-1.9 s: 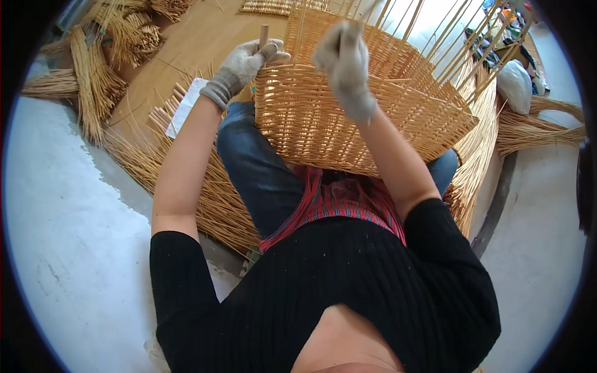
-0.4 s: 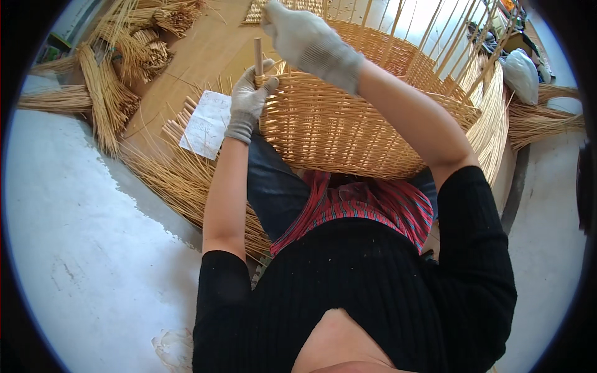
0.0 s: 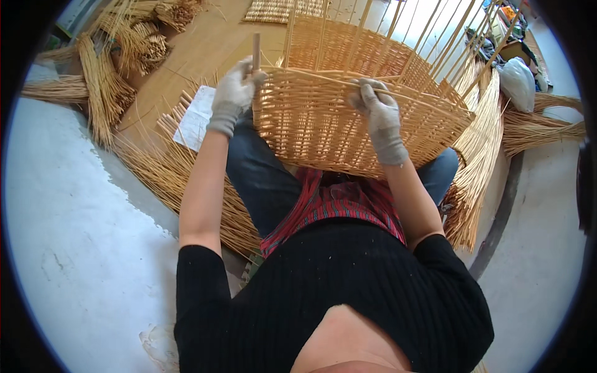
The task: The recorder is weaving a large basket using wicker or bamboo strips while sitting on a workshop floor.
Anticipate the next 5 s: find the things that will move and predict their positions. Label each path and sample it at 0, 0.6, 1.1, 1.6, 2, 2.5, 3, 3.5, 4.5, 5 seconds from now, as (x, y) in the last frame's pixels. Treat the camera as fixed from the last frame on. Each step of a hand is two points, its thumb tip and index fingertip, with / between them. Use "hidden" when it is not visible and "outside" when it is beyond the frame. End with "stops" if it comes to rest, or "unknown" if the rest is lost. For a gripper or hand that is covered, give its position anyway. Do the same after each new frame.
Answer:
large woven wicker basket: (354, 104) (365, 103) (373, 103) (371, 105) (381, 111) (400, 115) (409, 117) (442, 117) (472, 116) (467, 122)
long thin wicker strip: (373, 89) (334, 31) (395, 83) (406, 77) (471, 119) (420, 51) (514, 134) (471, 92) (459, 78) (471, 68)
left hand: (262, 66)/(257, 58) (301, 56)/(296, 68) (292, 37)/(276, 28) (357, 65)/(342, 76) (385, 105)/(397, 66) (381, 101)/(406, 74) (412, 83)/(391, 89) (425, 119)/(444, 94) (455, 110)/(462, 106) (458, 108)/(466, 107)
right hand: (366, 84)/(361, 80) (339, 9)/outside (406, 83)/(407, 84) (428, 59)/(430, 45) (456, 105)/(456, 101) (442, 44)/(452, 32) (469, 118)/(469, 111) (480, 86)/(483, 72) (456, 93)/(442, 82) (467, 70)/(480, 50)

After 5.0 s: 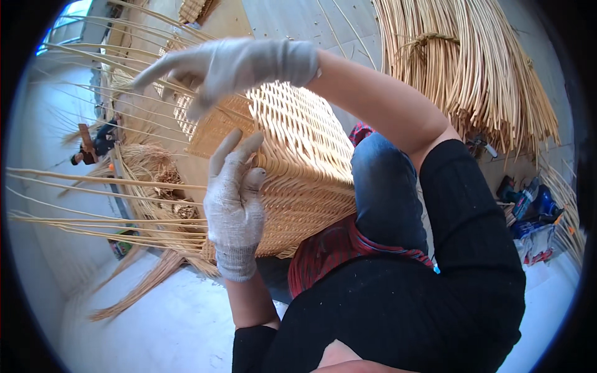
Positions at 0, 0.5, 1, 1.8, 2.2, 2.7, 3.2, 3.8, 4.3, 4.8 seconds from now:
large woven wicker basket: (275, 168) (274, 185) (231, 231) (261, 209) (240, 163) (243, 133) (230, 171) (232, 208) (232, 208) (232, 172)
long thin wicker strip: (191, 91) (219, 95) (251, 166) hidden hidden hidden hidden hidden hidden hidden
tape measure: hidden hidden hidden hidden hidden hidden hidden hidden (312, 246) (336, 157)
left hand: (250, 170)/(257, 138) (262, 167)/(236, 128) (274, 176)/(240, 162) (308, 220)/(297, 203) (264, 177)/(238, 162) (254, 158)/(215, 146) (302, 197)/(263, 187) (333, 235)/(319, 215) (207, 260)/(214, 250) (286, 208)/(253, 190)
right hand: (194, 111)/(146, 89) (239, 102)/(223, 93) (254, 156)/(250, 147) (404, 142)/(403, 116) (435, 171)/(434, 168) (430, 170)/(430, 167) (409, 186)/(413, 177) (401, 213)/(400, 202) (325, 224)/(335, 215) (315, 146)/(326, 139)

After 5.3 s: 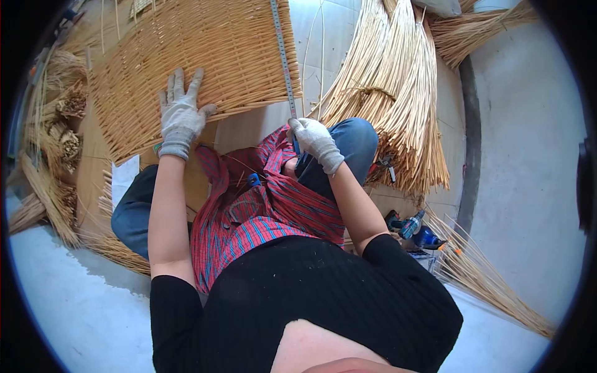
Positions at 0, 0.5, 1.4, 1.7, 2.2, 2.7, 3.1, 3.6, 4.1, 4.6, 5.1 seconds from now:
large woven wicker basket: (191, 65) (195, 63) (214, 114) (211, 118) (196, 131) (211, 123) (214, 117) stops
left hand: (210, 105)/(199, 69) (216, 113)/(203, 80) (246, 200)/(237, 174) (247, 202)/(238, 177) (118, 247)/(117, 241) (221, 241)/(223, 239) (213, 254)/(207, 252) (191, 248)/(183, 250) (186, 244)/(191, 245) (189, 254)/(185, 254) (201, 273)/(196, 278)
right hand: (291, 121)/(292, 135) (297, 132)/(291, 138) (332, 172)/(333, 171) (347, 152)/(352, 145) (312, 84)/(314, 65) (248, 40)/(255, 43) (250, 35)/(272, 35) (237, 40)/(269, 31) (239, 39)/(273, 24) (233, 44)/(262, 29) (236, 43)/(265, 26)

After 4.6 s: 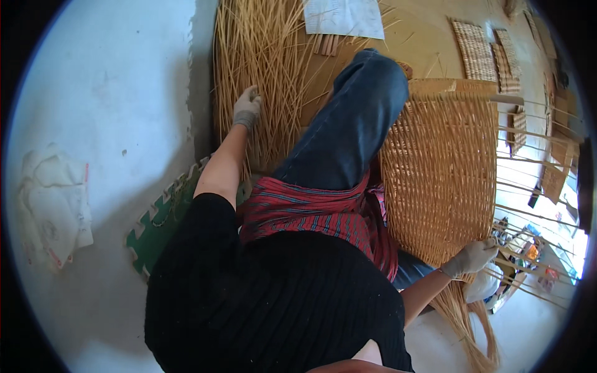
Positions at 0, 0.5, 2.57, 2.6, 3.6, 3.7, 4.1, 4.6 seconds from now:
large woven wicker basket: (440, 173) (441, 171) (464, 217) (464, 216) (476, 258) (474, 257) (469, 262) (470, 262)
long thin wicker strip: hidden hidden (457, 311) (458, 310) (467, 285) (467, 287) (469, 284) (486, 250)
left hand: (257, 97)/(254, 89) (235, 117)/(224, 109) (404, 255)/(405, 249) (401, 256)/(403, 250) (467, 269)/(483, 276) (461, 275)/(478, 276) stops
right hand: (496, 240)/(494, 245) (495, 239)/(494, 246) (461, 302)/(463, 297) (462, 300)/(464, 296) (472, 278)/(472, 271) (472, 278)/(472, 271) (474, 270)/(473, 264) (485, 249)/(482, 237)

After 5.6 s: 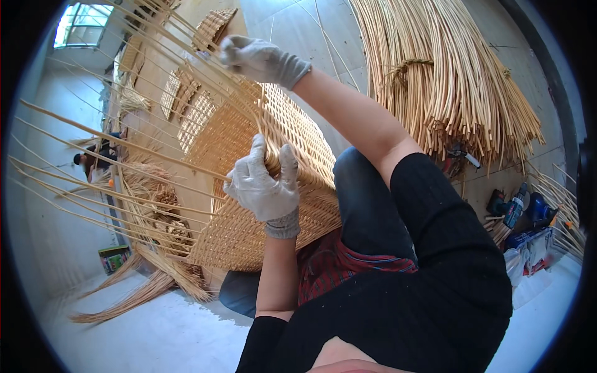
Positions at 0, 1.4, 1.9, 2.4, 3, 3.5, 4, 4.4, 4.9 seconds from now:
large woven wicker basket: (261, 177) (243, 207) (245, 215) (244, 221) (264, 198) (273, 195) (265, 193) stops
long thin wicker strip: (233, 84) (246, 168) hidden hidden hidden hidden hidden hidden hidden
left hand: (283, 146)/(257, 140) (246, 185)/(233, 179) (254, 186)/(231, 170) (217, 221)/(185, 212) (238, 212)/(209, 193) (236, 211)/(213, 191) (234, 222)/(209, 201) (233, 222)/(208, 200) (240, 230)/(211, 218)
right hand: (224, 62)/(213, 58) (253, 172)/(255, 153) (248, 178)/(244, 154) (231, 199)/(214, 179) (249, 186)/(231, 174) (225, 195)/(233, 179) (361, 147)/(352, 135) (442, 87)/(442, 90) (441, 103)/(444, 104)

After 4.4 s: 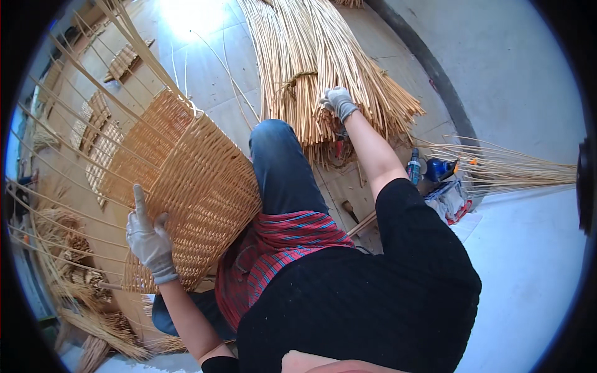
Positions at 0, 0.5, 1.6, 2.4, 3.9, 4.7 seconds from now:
large woven wicker basket: (182, 191) (180, 192) (171, 193) (171, 193) (181, 195) (162, 212)
long thin wicker strip: hidden hidden (304, 58) (161, 216) (105, 193) (101, 286)
left hand: (158, 219)/(137, 185) (167, 220)/(141, 200) (279, 245)/(277, 232) (154, 288)/(135, 262) (57, 191)/(38, 178) (108, 272)/(102, 267)
right hand: (327, 89)/(327, 92) (326, 101)/(329, 102) (294, 99)/(292, 101) (225, 271)/(219, 267) (139, 182)/(154, 179) (129, 203)/(119, 170)

